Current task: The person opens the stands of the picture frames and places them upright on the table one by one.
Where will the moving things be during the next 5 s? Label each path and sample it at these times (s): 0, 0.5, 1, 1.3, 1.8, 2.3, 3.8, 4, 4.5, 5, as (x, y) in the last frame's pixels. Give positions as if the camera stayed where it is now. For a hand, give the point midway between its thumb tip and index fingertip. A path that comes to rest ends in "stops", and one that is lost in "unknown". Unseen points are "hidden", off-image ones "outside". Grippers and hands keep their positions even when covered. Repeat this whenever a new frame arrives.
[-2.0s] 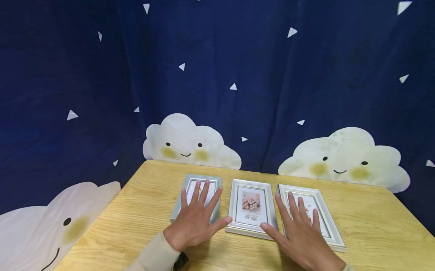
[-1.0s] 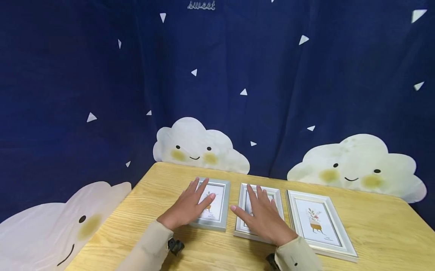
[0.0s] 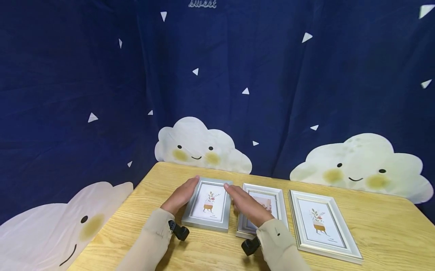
gray-blue picture frame: (209, 204) (209, 204) (208, 204) (208, 204) (209, 204) (210, 202) (210, 194) stops
left hand: (199, 176) (200, 176) (200, 177) (200, 177) (201, 177) (199, 175) (194, 167) (195, 169) stops
right hand: (229, 184) (228, 186) (231, 186) (232, 186) (232, 183) (236, 180) (237, 174) stops

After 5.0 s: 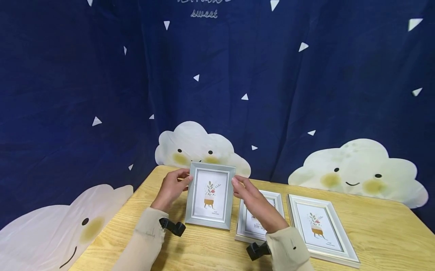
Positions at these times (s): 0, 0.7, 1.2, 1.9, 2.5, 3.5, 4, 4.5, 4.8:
gray-blue picture frame: (210, 195) (210, 194) (210, 194) (210, 194) (210, 195) (210, 192) (213, 183) (214, 180) (215, 180)
right hand: (235, 178) (235, 178) (237, 180) (232, 194) (231, 195) (231, 190) (235, 181) (237, 178) (239, 175)

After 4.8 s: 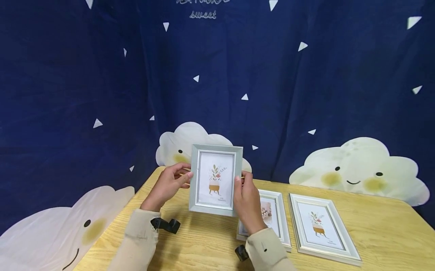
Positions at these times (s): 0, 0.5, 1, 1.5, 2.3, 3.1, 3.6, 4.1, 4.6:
gray-blue picture frame: (215, 180) (218, 179) (222, 180) (227, 182) (239, 193) (245, 190) (246, 189) (246, 191) (244, 193)
left hand: (195, 170) (198, 171) (201, 172) (210, 175) (234, 193) (223, 222) (220, 220) (211, 214) (202, 206)
right hand: (239, 175) (240, 173) (243, 173) (246, 175) (247, 173) (254, 172) stops

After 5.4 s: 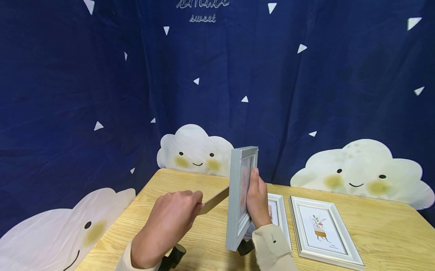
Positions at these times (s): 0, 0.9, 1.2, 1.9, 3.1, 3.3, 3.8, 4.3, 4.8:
gray-blue picture frame: (243, 195) (241, 195) (238, 195) (223, 197) (209, 205) (207, 207) (205, 211) stops
left hand: (200, 209) (203, 205) (211, 187) (209, 185) (191, 199) (188, 201) (185, 205) (180, 206) (179, 205)
right hand: (250, 173) (250, 173) (248, 175) (236, 177) (225, 184) (223, 186) (221, 189) stops

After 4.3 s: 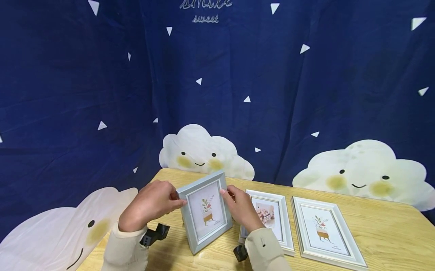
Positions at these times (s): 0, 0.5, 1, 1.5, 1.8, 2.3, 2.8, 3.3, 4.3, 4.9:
gray-blue picture frame: (206, 210) (205, 209) (205, 210) (205, 209) (205, 209) (206, 208) (204, 204) (203, 203) stops
left hand: (182, 206) (181, 205) (184, 189) (196, 196) (200, 199) (201, 197) (205, 188) (205, 184) stops
right hand: (222, 190) (222, 190) (224, 183) (223, 177) (221, 177) (222, 178) (225, 178) (225, 180) stops

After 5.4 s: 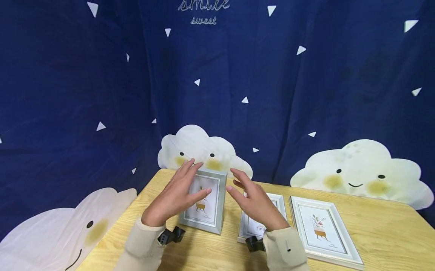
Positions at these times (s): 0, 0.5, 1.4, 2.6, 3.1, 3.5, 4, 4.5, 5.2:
left hand: (208, 176) (230, 174) (257, 179) (253, 188) (252, 190) stops
right hand: (230, 178) (252, 178) (284, 180) (283, 192) (281, 194) (281, 196) (281, 197) (284, 197) (286, 195)

